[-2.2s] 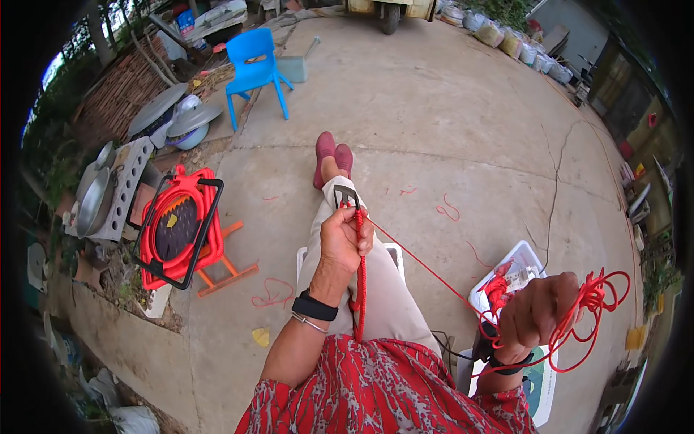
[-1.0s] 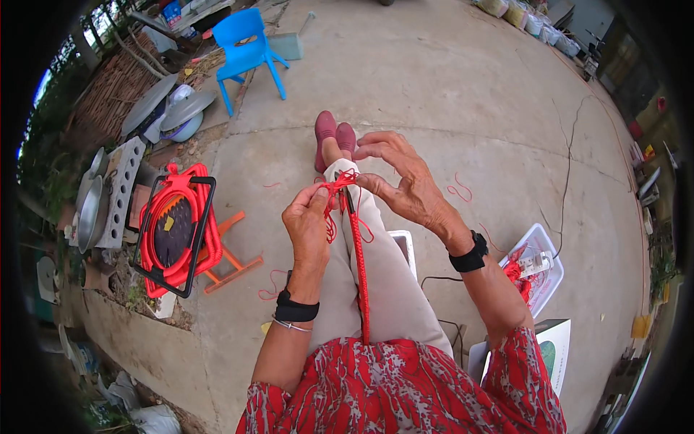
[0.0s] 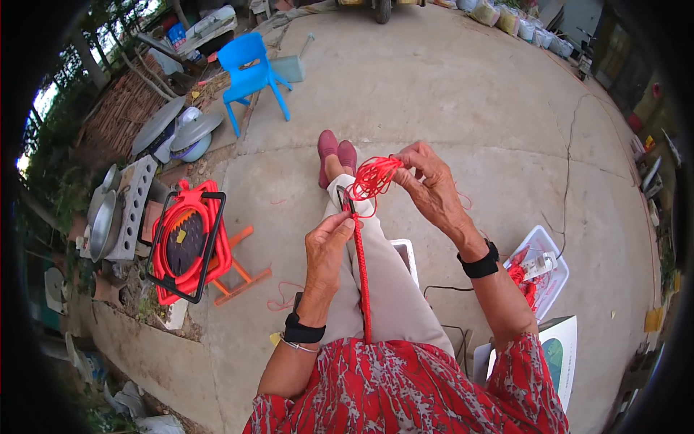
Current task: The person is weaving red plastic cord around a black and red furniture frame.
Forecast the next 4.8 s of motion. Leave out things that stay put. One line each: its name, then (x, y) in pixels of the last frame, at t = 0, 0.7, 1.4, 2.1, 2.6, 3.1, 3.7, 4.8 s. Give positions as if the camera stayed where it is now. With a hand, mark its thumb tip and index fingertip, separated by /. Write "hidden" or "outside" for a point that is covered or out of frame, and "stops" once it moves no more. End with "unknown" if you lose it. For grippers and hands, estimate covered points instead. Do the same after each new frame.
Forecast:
bundle of red plastic cord: (378, 174) (220, 290) (368, 227) (344, 223) (322, 210) (481, 153) (411, 238) (345, 195)
left hand: (347, 220)/(351, 213) (347, 220)/(353, 212) (316, 198)/(324, 201) (329, 205)/(336, 212) (312, 199)/(318, 208) (330, 205)/(348, 209) (341, 203)/(358, 213) (326, 200)/(331, 198)
right hand: (390, 172)/(391, 165) (224, 311)/(222, 324) (387, 215)/(390, 211) (351, 219)/(354, 209) (338, 210)/(336, 200) (478, 173)/(451, 183) (432, 252)/(409, 276) (352, 197)/(351, 192)

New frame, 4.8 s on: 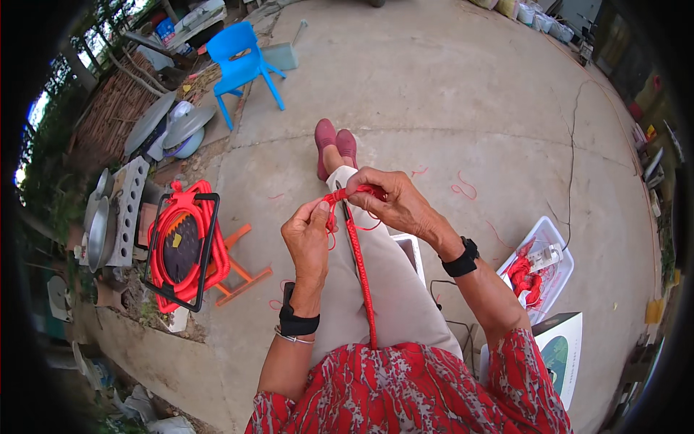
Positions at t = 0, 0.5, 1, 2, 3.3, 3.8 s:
black and red furniture frame: (360, 267) (363, 272) (372, 272) (366, 284) (362, 273) (363, 272)
bundle of red plastic cord: (347, 195) (349, 198) (378, 183) (244, 237) (343, 222) (323, 209)
left hand: (326, 201)/(332, 197) (340, 220)/(349, 219) (346, 214)/(353, 212) (331, 224)/(329, 208) (329, 211)/(334, 219) (311, 199)/(317, 212)
right hand: (354, 198)/(354, 192) (360, 224)/(348, 213) (386, 178)/(380, 170) (248, 291)/(243, 274) (349, 219)/(357, 203) (329, 213)/(334, 202)

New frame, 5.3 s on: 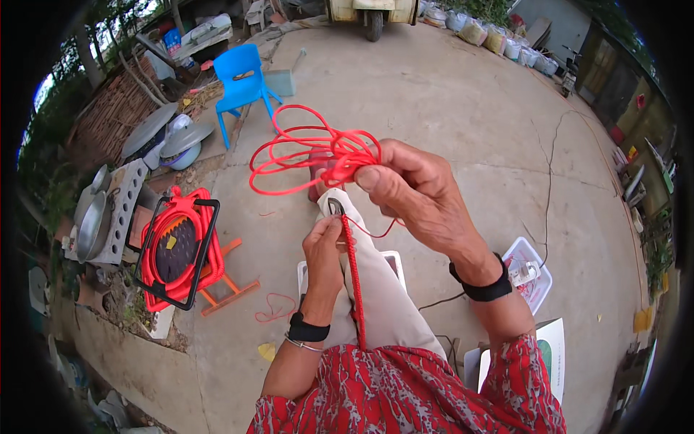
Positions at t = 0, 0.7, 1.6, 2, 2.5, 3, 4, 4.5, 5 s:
bundle of red plastic cord: (338, 159) (347, 191) (338, 216) (346, 220) (401, 123) (265, 232) (340, 219) (324, 222) (329, 203)
left hand: (337, 218)/(345, 216) (335, 192)/(340, 188) (351, 224)/(357, 223) (350, 220)/(355, 218) (351, 220)/(361, 218) (353, 240)/(356, 232) (323, 214)/(329, 217) (314, 212)/(318, 215) (304, 198)/(309, 198)
right hand: (366, 172)/(353, 178) (337, 201)/(338, 183) (362, 233)/(354, 218) (362, 227)/(361, 216) (408, 132)/(408, 147) (278, 242)/(283, 248) (367, 223)/(369, 221) (345, 213)/(343, 201) (338, 200)/(335, 189)

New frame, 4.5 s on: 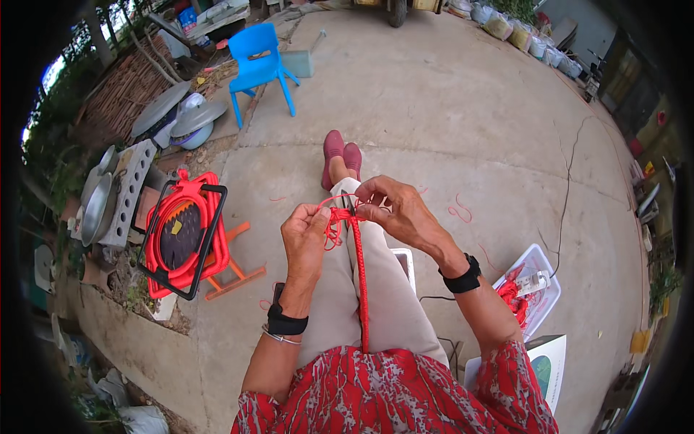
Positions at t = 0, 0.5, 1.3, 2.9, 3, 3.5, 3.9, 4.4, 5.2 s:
black and red furniture frame: (361, 272) (363, 275) (363, 275) (356, 279) (355, 278) (361, 264) (370, 255) (394, 211) (365, 274)
bundle of red plastic cord: (337, 219) (343, 202) (349, 216) (411, 155) (416, 151) (426, 216) (431, 207) (499, 141) (458, 245)
left hand: (326, 208)/(330, 212) (317, 194)/(323, 195) (336, 197)/(343, 198) (374, 218)/(383, 214) (373, 217)/(382, 213) (401, 243)/(406, 226) (387, 270)/(392, 266) (460, 266)/(465, 261) (431, 298)/(430, 297)
right hand: (360, 213)/(359, 200) (354, 199)/(351, 187) (366, 203)/(357, 187) (420, 156)/(420, 185) (427, 153)/(428, 182) (418, 218)/(414, 230) (419, 218)/(424, 225) (496, 148)/(489, 157) (452, 245)/(438, 249)

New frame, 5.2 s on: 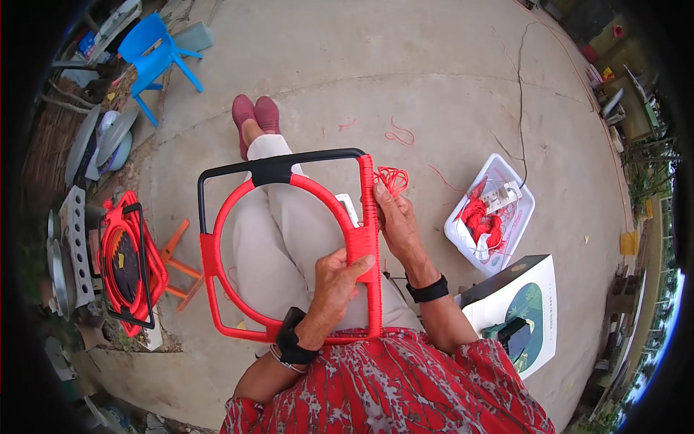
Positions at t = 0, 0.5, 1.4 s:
bundle of red plastic cord: (391, 182) (378, 190) (388, 204)
right hand: (383, 184)/(368, 193) (362, 195)/(354, 210) (380, 208)/(366, 217)

